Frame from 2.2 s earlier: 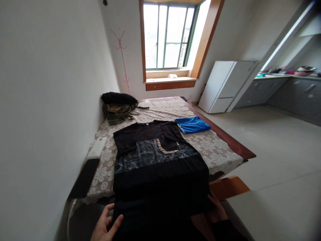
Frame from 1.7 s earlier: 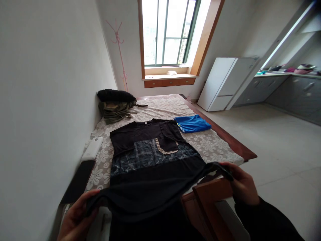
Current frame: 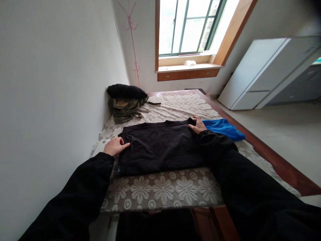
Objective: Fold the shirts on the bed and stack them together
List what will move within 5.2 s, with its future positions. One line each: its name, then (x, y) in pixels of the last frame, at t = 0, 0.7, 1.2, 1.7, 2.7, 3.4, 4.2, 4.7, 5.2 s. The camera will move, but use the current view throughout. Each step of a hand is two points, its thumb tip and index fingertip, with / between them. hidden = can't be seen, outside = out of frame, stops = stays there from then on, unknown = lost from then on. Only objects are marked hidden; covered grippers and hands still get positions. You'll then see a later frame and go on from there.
left hand: (129, 144)/(122, 146) (121, 164)/(118, 170) (121, 175)/(120, 176) (114, 176)/(114, 178) (113, 165)/(112, 169) (116, 155)/(115, 159) (123, 137)/(120, 140) (125, 127)/(123, 129) (126, 127)/(124, 124)
right hand: (189, 125)/(192, 117) (204, 140)/(202, 137) (215, 160)/(217, 161) stops

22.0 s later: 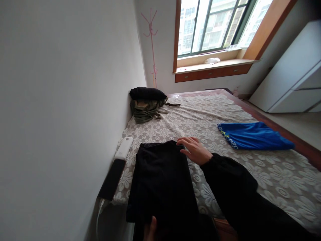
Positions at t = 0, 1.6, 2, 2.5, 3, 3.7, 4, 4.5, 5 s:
black T-shirt: (161, 184) (164, 194) (169, 199) (173, 202) (170, 173) (167, 169) stops
right hand: (182, 152)/(177, 149) (201, 219)/(188, 212) (214, 232)/(200, 225) outside/(210, 236) (196, 155)/(196, 165) (188, 159)/(184, 146) (183, 162)/(177, 149) (184, 161)/(186, 149) (170, 164)/(167, 151)

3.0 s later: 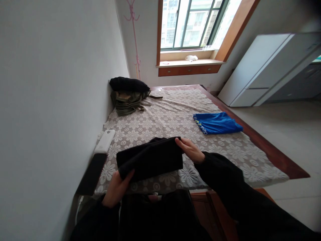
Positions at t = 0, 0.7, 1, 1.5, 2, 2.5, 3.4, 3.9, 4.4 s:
black T-shirt: (151, 159) (150, 156) (147, 157) (150, 156) (148, 157) (149, 156) (166, 151) (181, 159) (196, 169)
left hand: (133, 169)/(134, 169) (128, 158)/(122, 153) (155, 156)/(154, 145) (137, 159)/(136, 147) (143, 156)/(142, 145) (134, 159)/(133, 148) (155, 161)/(154, 143) (161, 158)/(165, 147) (162, 153)/(179, 159)
right hand: (175, 140)/(174, 149) (168, 146)/(164, 135) (163, 149)/(159, 138) (165, 148)/(167, 137) (152, 152)/(150, 140) (165, 154)/(167, 145) (172, 147)/(168, 131) unknown

